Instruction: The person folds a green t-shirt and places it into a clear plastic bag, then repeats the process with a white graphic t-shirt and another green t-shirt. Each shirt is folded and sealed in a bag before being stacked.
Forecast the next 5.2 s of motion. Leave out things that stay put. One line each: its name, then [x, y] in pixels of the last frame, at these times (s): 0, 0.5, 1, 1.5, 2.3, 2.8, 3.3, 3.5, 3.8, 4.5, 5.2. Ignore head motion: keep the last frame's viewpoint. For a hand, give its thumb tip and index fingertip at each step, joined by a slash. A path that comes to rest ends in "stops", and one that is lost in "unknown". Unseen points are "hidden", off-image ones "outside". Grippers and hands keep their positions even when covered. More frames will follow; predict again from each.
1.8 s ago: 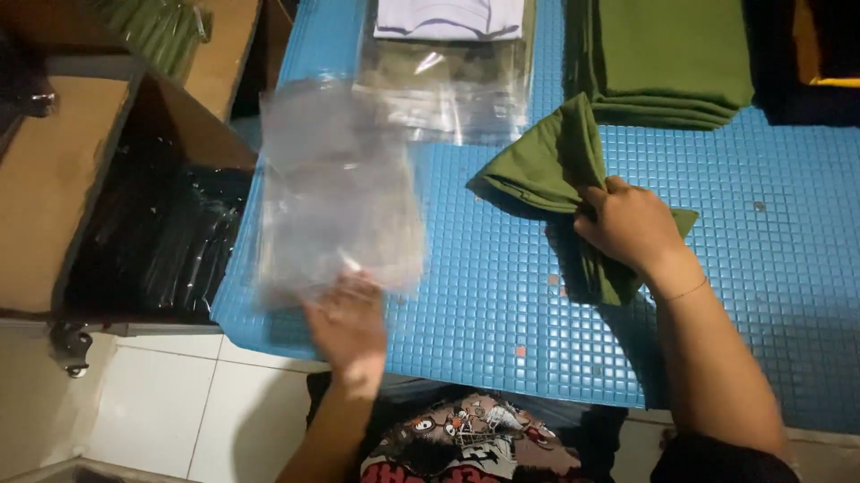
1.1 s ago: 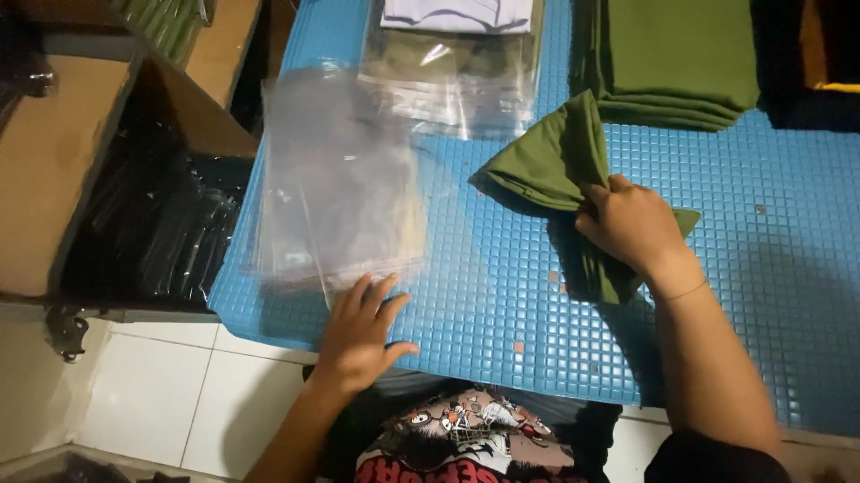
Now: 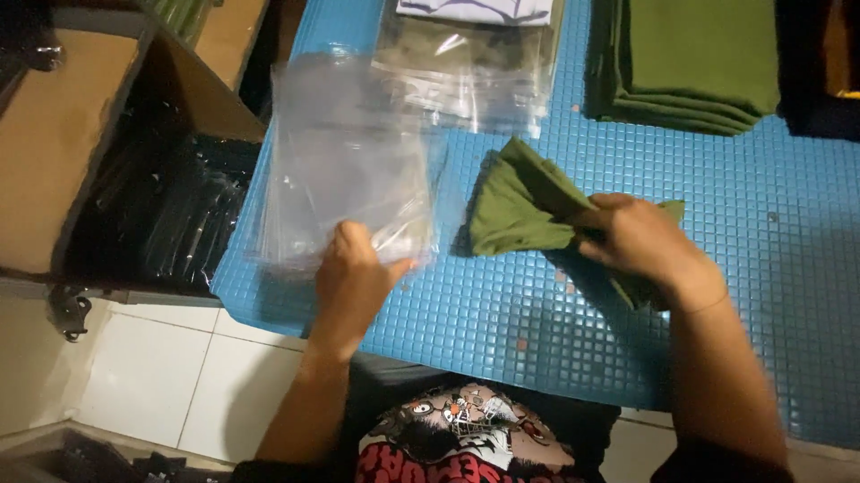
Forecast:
green t-shirt: [571, 225] [590, 260] [559, 240] [533, 251] [555, 235] [548, 237] [559, 232] [535, 240] [520, 238] [549, 233] [546, 234]
clear plastic bag: [365, 174] [399, 157] [430, 146] [448, 157] [504, 171] [523, 188] [533, 196] [512, 212] [523, 224] [583, 241] [578, 247]
left hand: [412, 269]/[366, 242] [425, 233]/[383, 201] [444, 234]/[446, 215] [486, 238]/[499, 221] [459, 281]/[453, 261] [504, 291]/[493, 216] [491, 282]/[485, 208] [398, 210]/[429, 173] [427, 210]/[459, 179] [371, 202]/[416, 179] [465, 198]/[463, 165]
right hand: [579, 248]/[575, 233] [601, 287]/[580, 261] [562, 272]/[556, 240] [527, 269]/[543, 252] [558, 219]/[550, 224] [558, 228]/[551, 221] [549, 243]/[550, 231] [531, 274]/[544, 262] [526, 270]/[516, 246] [550, 274]/[546, 242] [540, 240]/[537, 216]

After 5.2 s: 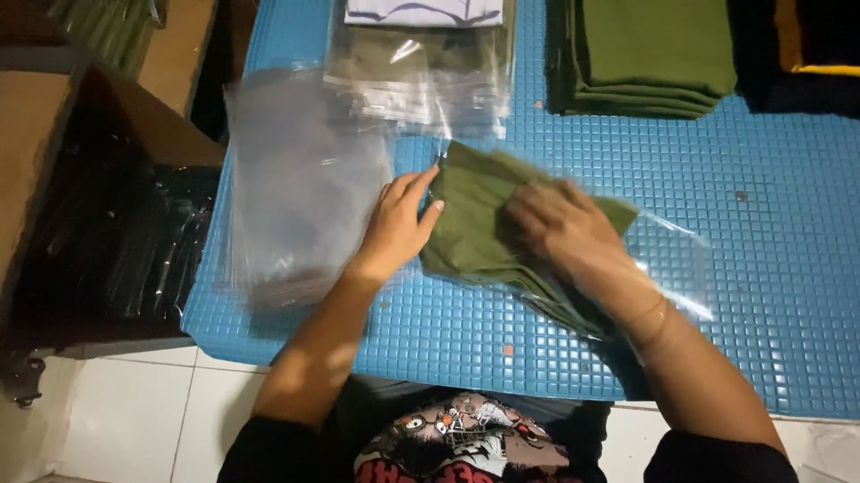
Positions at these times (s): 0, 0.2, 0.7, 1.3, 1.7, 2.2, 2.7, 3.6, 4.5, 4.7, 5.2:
green t-shirt: [524, 235] [532, 225] [543, 220] [546, 216] [541, 226] [533, 237] [533, 243] [528, 249] [528, 253] [531, 252] [536, 255]
clear plastic bag: [558, 244] [561, 239] [576, 234] [577, 226] [568, 238] [555, 256] [551, 259] [545, 264] stops
left hand: [439, 204]/[434, 170] [438, 204]/[424, 176] [445, 217]/[435, 203] [442, 213]/[436, 194] [434, 217]/[441, 195] [399, 201]/[405, 177] [392, 199]/[400, 179] [389, 201]/[396, 182] [413, 209]/[410, 193] [426, 215]/[418, 197] [479, 260]/[484, 213]
right hand: [518, 241]/[513, 217] [525, 239]/[524, 190] [575, 226]/[572, 206] [577, 256]/[567, 234] [506, 287]/[477, 243] [473, 281]/[475, 240] [468, 254]/[465, 211] [451, 251]/[425, 229] [465, 263]/[463, 197] [473, 250]/[492, 174] [597, 334]/[580, 293]

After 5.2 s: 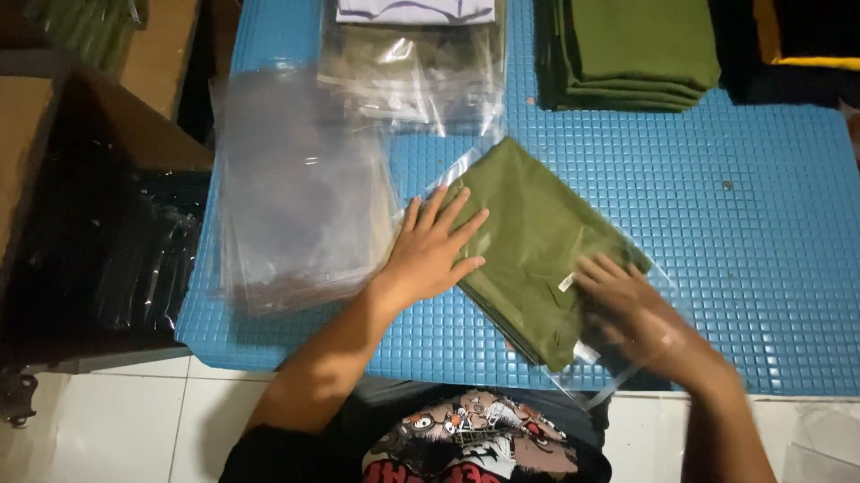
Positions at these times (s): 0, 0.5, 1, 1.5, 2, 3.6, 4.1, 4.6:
green t-shirt: [535, 250] [516, 228] [515, 243] [523, 249] [623, 105] hidden hidden hidden
clear plastic bag: [540, 262] [523, 245] [519, 266] [524, 270] [622, 145] hidden hidden hidden
green t-shirt: [640, 39] [640, 39] [640, 39] [640, 39] [640, 39] [640, 39] [640, 39] [639, 19]
left hand: [480, 257]/[482, 210] [458, 224]/[418, 227] [472, 295]/[437, 245] [465, 360]/[441, 266] [453, 128]/[441, 69] unknown
right hand: [598, 324]/[580, 284] [586, 252]/[599, 233] [582, 311]/[603, 247] [632, 339]/[650, 248] [826, 122]/[795, 131] unknown

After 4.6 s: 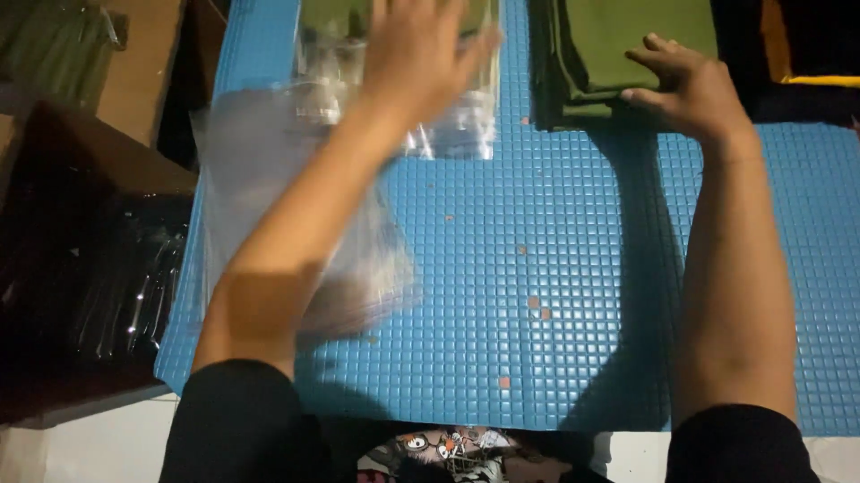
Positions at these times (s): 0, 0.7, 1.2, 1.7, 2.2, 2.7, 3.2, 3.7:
green t-shirt: [637, 46] [634, 41] [530, 264] [515, 273] [519, 292] [518, 283] [518, 283] [508, 285]
right hand: [628, 95]/[632, 48] [643, 82]/[641, 63] [476, 304]/[491, 276] [585, 244]/[602, 240] [559, 230]/[579, 227] [545, 228]/[564, 226] [578, 199]/[558, 217] [576, 219]/[563, 234]

